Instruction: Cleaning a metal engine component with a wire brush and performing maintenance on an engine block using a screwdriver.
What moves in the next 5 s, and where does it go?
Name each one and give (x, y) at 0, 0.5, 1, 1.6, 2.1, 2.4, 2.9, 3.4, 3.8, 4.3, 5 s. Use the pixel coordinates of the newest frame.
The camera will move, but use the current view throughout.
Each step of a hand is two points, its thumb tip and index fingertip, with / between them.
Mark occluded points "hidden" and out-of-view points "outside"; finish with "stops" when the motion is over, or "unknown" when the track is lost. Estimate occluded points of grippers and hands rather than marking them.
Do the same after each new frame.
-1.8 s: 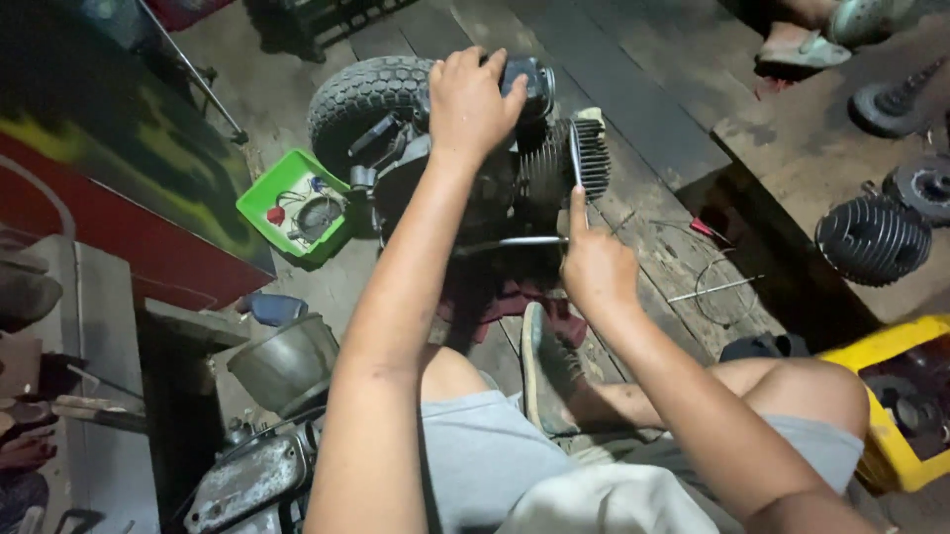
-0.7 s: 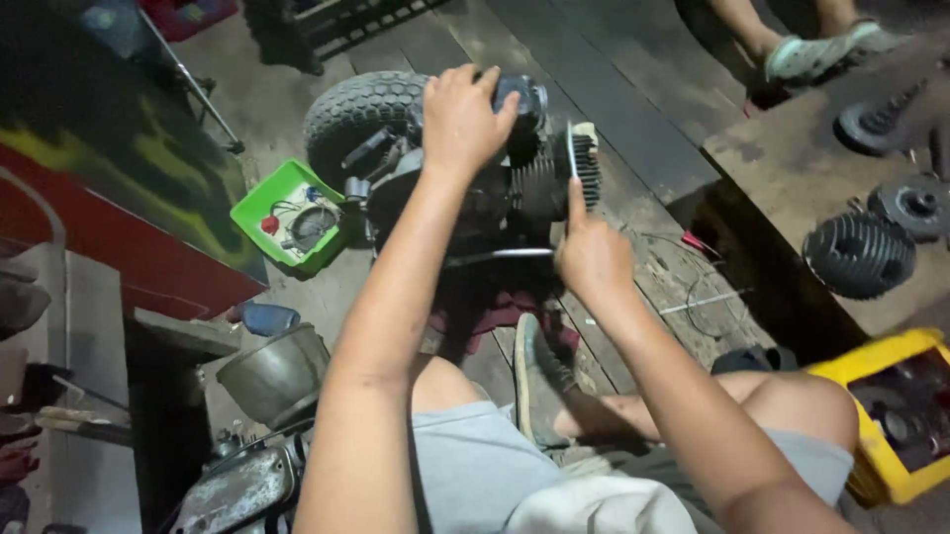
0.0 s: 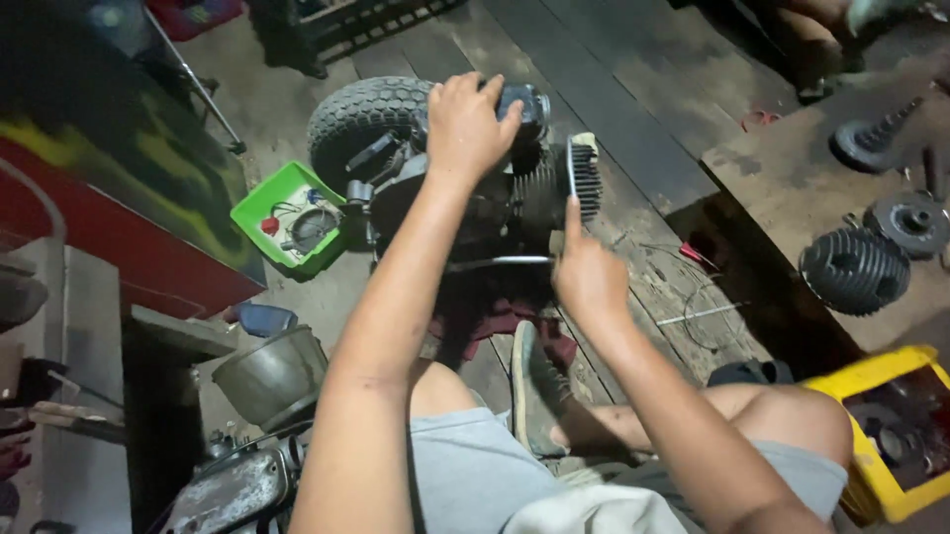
wire brush with red handle: (574, 220) (573, 221) (571, 226) (576, 198) (573, 197) (570, 215) (571, 220) (567, 226) (569, 218) (559, 210) (564, 177)
right hand: (570, 252)/(582, 199) (575, 255)/(583, 197) (564, 259)/(580, 209) (568, 226)/(584, 176) (565, 224)/(578, 176) (559, 248)/(577, 195) (559, 264)/(570, 212) (554, 268)/(565, 220) (562, 257)/(570, 210) (555, 251)/(561, 198) (565, 214)/(567, 160)

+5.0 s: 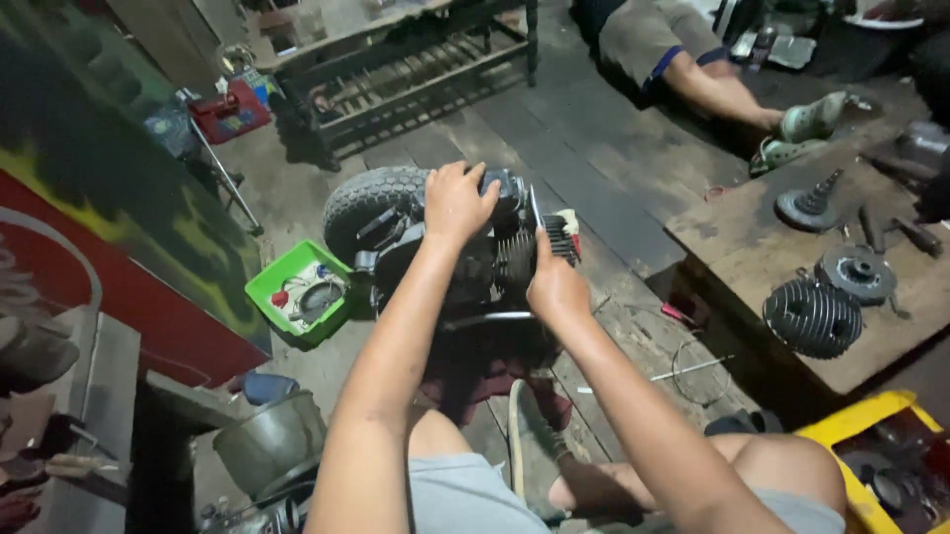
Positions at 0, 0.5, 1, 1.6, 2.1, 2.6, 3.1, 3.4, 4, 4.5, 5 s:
wire brush with red handle: (542, 245) (546, 243) (541, 245) (540, 270) (541, 275) (540, 273) (540, 273) (540, 249) stops
right hand: (545, 276)/(543, 230) (545, 279)/(548, 233) (542, 281)/(542, 237) (539, 309)/(541, 261) (540, 311)/(543, 265) (539, 308)/(541, 264) (539, 311)/(540, 265) (537, 282)/(541, 238) stops

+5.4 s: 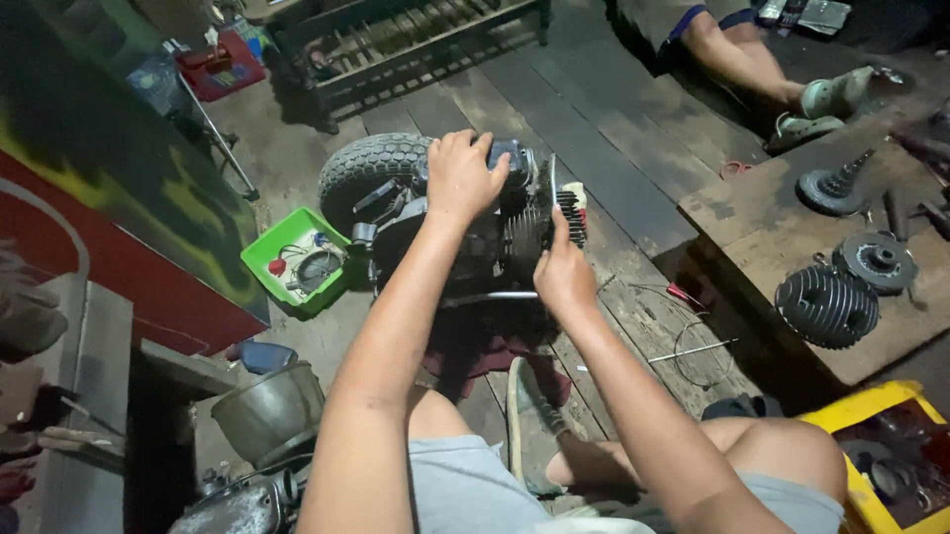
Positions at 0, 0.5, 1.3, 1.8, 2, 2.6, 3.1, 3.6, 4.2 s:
wire brush with red handle: (557, 220) (556, 229) (556, 254) (554, 247) (557, 228) (556, 221) (553, 224) (554, 223) (553, 241)
left hand: (507, 158)/(489, 138) (507, 158)/(488, 138) (507, 158)/(489, 139) (509, 158)/(490, 139) (511, 159)/(491, 140) (508, 157)/(489, 138) (506, 157)/(488, 138) (507, 158)/(488, 138) (528, 179)/(506, 139)
right hand: (551, 255)/(558, 211) (550, 262)/(558, 217) (551, 289)/(559, 242) (550, 283)/(555, 237) (552, 264)/(559, 219) (552, 259)/(558, 212) (548, 261)/(555, 213) (550, 262)/(557, 214) (536, 284)/(553, 237)

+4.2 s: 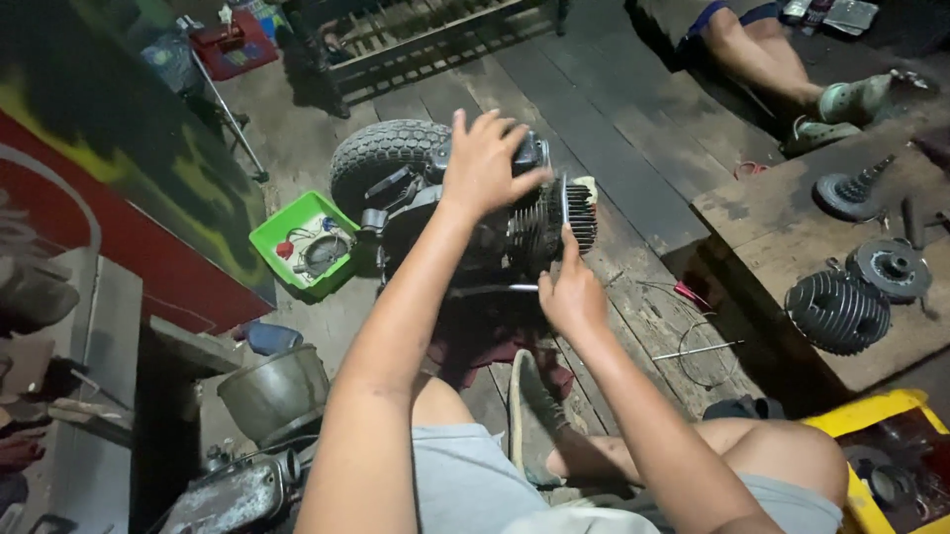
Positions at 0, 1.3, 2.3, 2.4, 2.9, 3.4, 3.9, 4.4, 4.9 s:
wire brush with red handle: (567, 237) (559, 231) (559, 235) (560, 223) (567, 230) (559, 231) (568, 267) (563, 243) (573, 209)
left hand: (545, 173)/(525, 132) (543, 221)/(545, 164) (544, 204)/(549, 161) (545, 205)/(549, 163) (568, 202)/(546, 165) (561, 194)/(546, 170) (558, 185)/(551, 169) (562, 202)/(547, 173) (548, 182)/(539, 135)
right hand: (547, 280)/(567, 233) (563, 260)/(565, 221) (559, 271)/(564, 226) (560, 255)/(565, 214) (555, 263)/(580, 219) (535, 267)/(561, 234) (585, 328)/(567, 190) (539, 268)/(590, 245) (564, 240)/(573, 203)

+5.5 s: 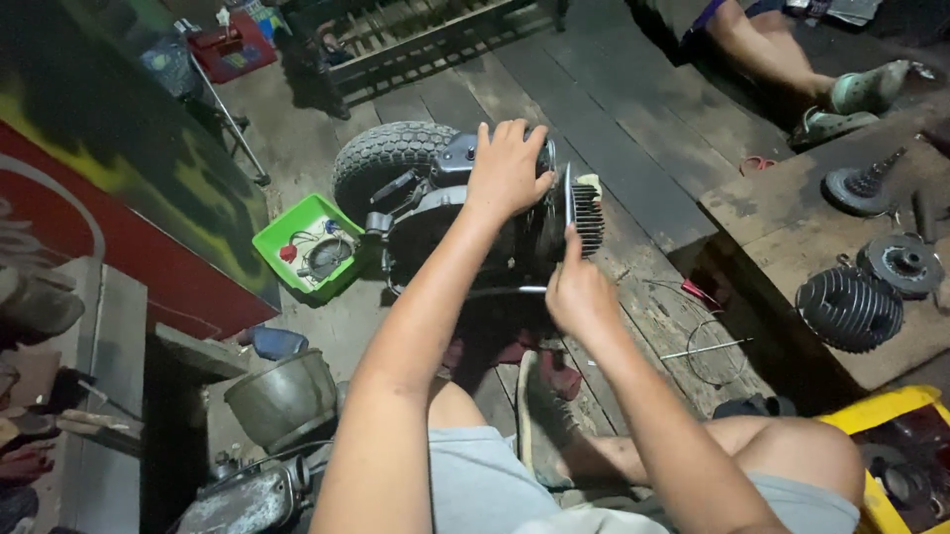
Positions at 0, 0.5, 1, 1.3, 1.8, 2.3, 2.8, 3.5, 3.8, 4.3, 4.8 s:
wire brush with red handle: (572, 237) (571, 238) (565, 236) (574, 211) (573, 211) (574, 216) (567, 233) (570, 212) (565, 241) (562, 235) (568, 233)
left hand: (549, 173)/(540, 129) (547, 176)/(538, 130) (546, 175)/(538, 129) (549, 175)/(541, 129) (545, 174)/(538, 129) (551, 180)/(541, 129) (548, 194)/(538, 129) stops
right hand: (562, 274)/(568, 235) (565, 276)/(571, 236) (559, 278)/(566, 233) (568, 248)/(578, 208) (567, 254)/(577, 208) (564, 255)/(574, 213) (560, 271)/(568, 228) (565, 250)/(575, 207) (557, 286)/(567, 238) (553, 277)/(565, 229) (556, 275)/(571, 226)

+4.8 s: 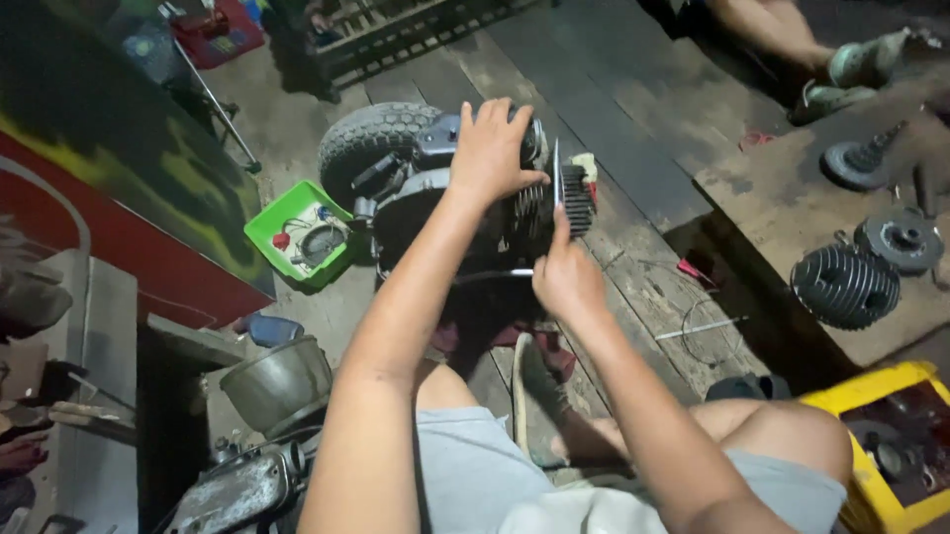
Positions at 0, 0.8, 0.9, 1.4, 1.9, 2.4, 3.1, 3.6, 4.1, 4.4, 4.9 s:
wire brush with red handle: (560, 218) (552, 208) (560, 200) (572, 192) (524, 166) (511, 154) (511, 158) (524, 169) (512, 298) stops
small metal screwdriver: hidden hidden hidden hidden (607, 348) (596, 358) (613, 318) (668, 142) (567, 185) (558, 192) (568, 176)
left hand: (539, 178)/(527, 108) (548, 175)/(519, 107) (549, 178)/(521, 108) (553, 184)/(518, 105) (556, 185)/(517, 101) (557, 191)/(521, 106) (558, 188)/(522, 103) (564, 197)/(522, 105) (532, 151)/(531, 106) (536, 154)/(531, 106) (516, 167)/(535, 110)
right hand: (547, 261)/(562, 211) (540, 261)/(563, 207) (542, 251)/(564, 199) (534, 249)/(564, 206) (602, 342)/(621, 315) (591, 362)/(590, 357) (604, 321)/(611, 323) (673, 144)/(688, 135) (564, 190)/(566, 183) (557, 199)/(559, 191) (568, 176)/(570, 170)

